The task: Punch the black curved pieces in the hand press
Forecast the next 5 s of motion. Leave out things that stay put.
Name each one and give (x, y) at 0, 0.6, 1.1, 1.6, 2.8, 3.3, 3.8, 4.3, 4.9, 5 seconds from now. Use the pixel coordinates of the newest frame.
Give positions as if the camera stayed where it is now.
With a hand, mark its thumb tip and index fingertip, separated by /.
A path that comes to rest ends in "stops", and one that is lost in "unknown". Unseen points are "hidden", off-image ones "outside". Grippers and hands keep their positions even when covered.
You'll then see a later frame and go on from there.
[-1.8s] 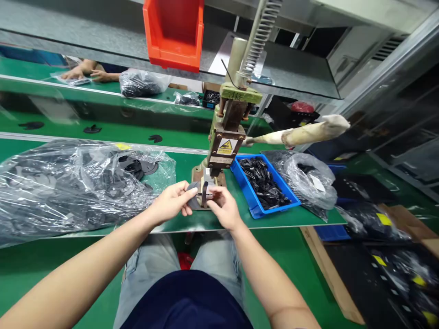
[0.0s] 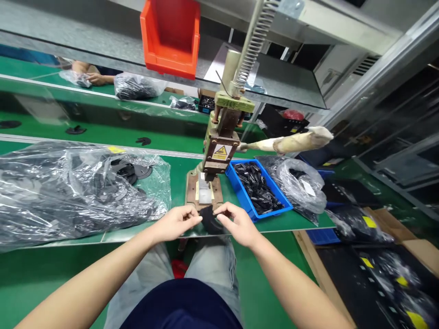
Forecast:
tape-wrapped press lever: (291, 143) (291, 143) (291, 143) (291, 143) (291, 143) (291, 143) (253, 184) stops
black curved piece assembly: (211, 219) hidden hidden hidden hidden hidden (202, 146) stops
small black clip: hidden hidden hidden (253, 196) (205, 226) (201, 185) hidden hidden hidden hidden
black curved piece: hidden hidden hidden hidden hidden hidden hidden (148, 169) (171, 173) (178, 173)
left hand: (201, 217)/(193, 222) (190, 223)/(184, 228) (190, 225)/(181, 232) (187, 229)/(182, 235) (199, 228)/(202, 226) (195, 187)/(197, 186) (198, 187)/(202, 188) (150, 174)/(147, 169) (175, 178)/(166, 179) (181, 178)/(169, 181)
right hand: (217, 215)/(215, 214) (254, 152)/(253, 152) (252, 169)/(254, 166) (250, 195)/(252, 193) (209, 225)/(210, 224) (292, 154)/(294, 120) (251, 202)/(249, 207) (250, 208)/(249, 207) stops

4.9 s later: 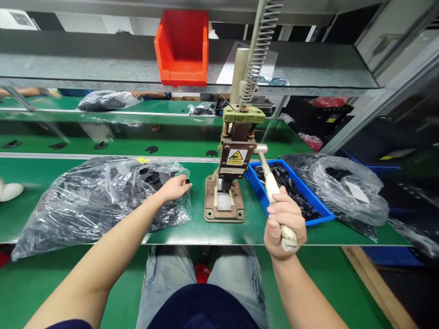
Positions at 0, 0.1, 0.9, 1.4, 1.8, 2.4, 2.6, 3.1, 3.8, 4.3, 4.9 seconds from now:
black curved piece: (186, 182) (191, 183) (217, 186) (219, 192) (219, 187) (223, 192) stops
black curved piece: hidden hidden hidden hidden hidden (171, 180) (171, 174) (184, 184) (211, 190) stops
left hand: (192, 185)/(184, 187) (198, 186)/(187, 188) (219, 190)/(209, 187) (224, 190)/(214, 189) (222, 189)/(220, 188) (179, 183)/(177, 181) (174, 179)/(171, 175) (183, 185)/(186, 182) (217, 189)/(211, 191) (219, 190)/(215, 191) (219, 191)/(215, 193)

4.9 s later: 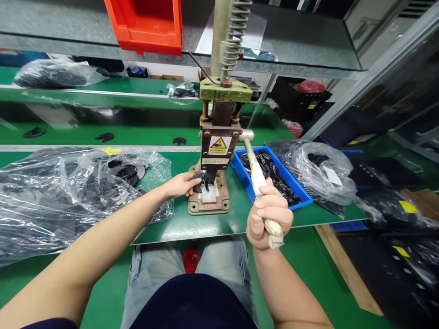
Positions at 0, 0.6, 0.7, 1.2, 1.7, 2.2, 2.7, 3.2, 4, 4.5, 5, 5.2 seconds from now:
tape-wrapped press lever: (259, 181) (260, 181) (260, 181) (259, 181) (268, 180) (315, 128) stops
black curved piece: (206, 183) (206, 183) (206, 183) (206, 183) (206, 183) (196, 198) (202, 214) (199, 217) (216, 226) hidden hidden hidden
black curved piece: (198, 180) (198, 179) (198, 180) (197, 181) (197, 182) (182, 202) (187, 219) (189, 220) (210, 230) hidden hidden hidden
left hand: (204, 181)/(199, 183) (206, 182)/(198, 178) (204, 182)/(198, 179) (203, 183)/(199, 180) (206, 183)/(200, 181) (190, 198)/(181, 201) (198, 214)/(186, 216) (195, 208)/(188, 208) (204, 223)/(198, 227) (203, 232)/(196, 236) stops
right hand: (254, 216)/(259, 214) (254, 216)/(259, 214) (254, 216)/(259, 214) (254, 214)/(259, 214) (262, 206)/(274, 197) (215, 196)/(218, 182) (195, 217)/(197, 215) (202, 220)/(200, 218) (223, 220)/(219, 218) (260, 151)/(257, 150) unknown

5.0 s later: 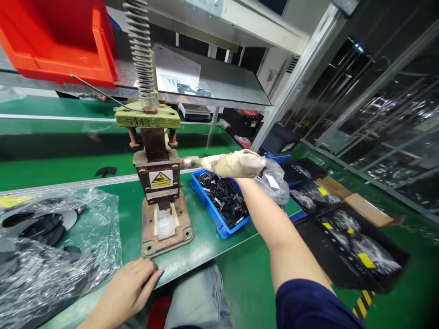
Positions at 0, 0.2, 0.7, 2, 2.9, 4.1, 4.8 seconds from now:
tape-wrapped press lever: (226, 164) (226, 164) (226, 164) (226, 164) (218, 171) (201, 209) (201, 210)
small black clip: hidden hidden (222, 198) (165, 262) (160, 212) hidden hidden
black curved piece: hidden hidden hidden hidden hidden (77, 211) (115, 216)
left hand: (158, 271)/(151, 281) (159, 271)/(151, 281) (157, 271)/(149, 280) (165, 269)/(167, 258) (156, 215)/(158, 215) (84, 216)/(75, 212) (121, 217)/(114, 213)

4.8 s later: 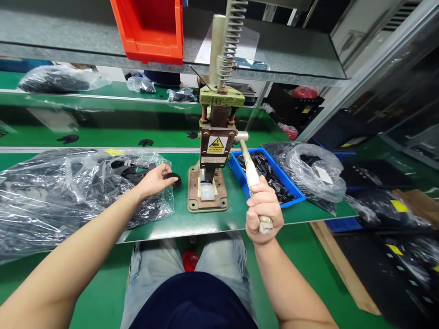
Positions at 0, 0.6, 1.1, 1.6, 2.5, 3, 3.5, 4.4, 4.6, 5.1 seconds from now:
tape-wrapped press lever: (253, 178) (254, 178) (254, 177) (253, 179) (254, 177) (253, 177) (253, 178) (254, 177) (277, 159) (293, 126)
black curved piece: (173, 177) (182, 176) (200, 182) (201, 180) (205, 180) (205, 180) (205, 180) (205, 180) (205, 181) (196, 199)
black curved piece: hidden hidden hidden hidden (148, 169) (180, 179) (193, 178) (196, 179) (196, 181) (185, 198)
left hand: (177, 178)/(172, 175) (182, 177)/(177, 184) (208, 179)/(200, 180) (209, 180)/(206, 179) (151, 170)/(150, 170) (183, 183)/(181, 181) (199, 178)/(191, 180) (204, 181)/(198, 181) (205, 180)/(196, 183) (192, 197)/(180, 200)
right hand: (248, 210)/(250, 212) (250, 211)/(251, 213) (250, 213)/(251, 214) (250, 211)/(251, 213) (250, 210)/(251, 212) (250, 210)/(251, 211) (249, 210)/(251, 211) (252, 210)/(254, 209) (278, 176)/(289, 150) (203, 204)/(205, 193)

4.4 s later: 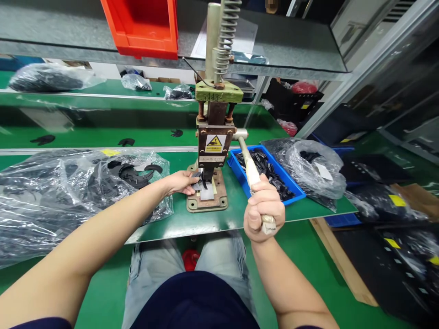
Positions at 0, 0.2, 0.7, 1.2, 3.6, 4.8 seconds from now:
tape-wrapped press lever: (254, 176) (278, 158) (294, 124) stops
black curved piece: (204, 179) (204, 180) (195, 199) (204, 210) hidden hidden
black curved piece: (195, 178) (195, 181) (184, 199) (194, 210) hidden hidden
left hand: (203, 180)/(197, 181) (204, 179)/(195, 182) (190, 198)/(179, 201) (201, 208)/(190, 211) (196, 227)/(191, 232) (187, 233)/(188, 230)
right hand: (253, 211)/(254, 210) (279, 177)/(291, 149) (202, 205)/(205, 193) (202, 211)/(201, 211) unknown

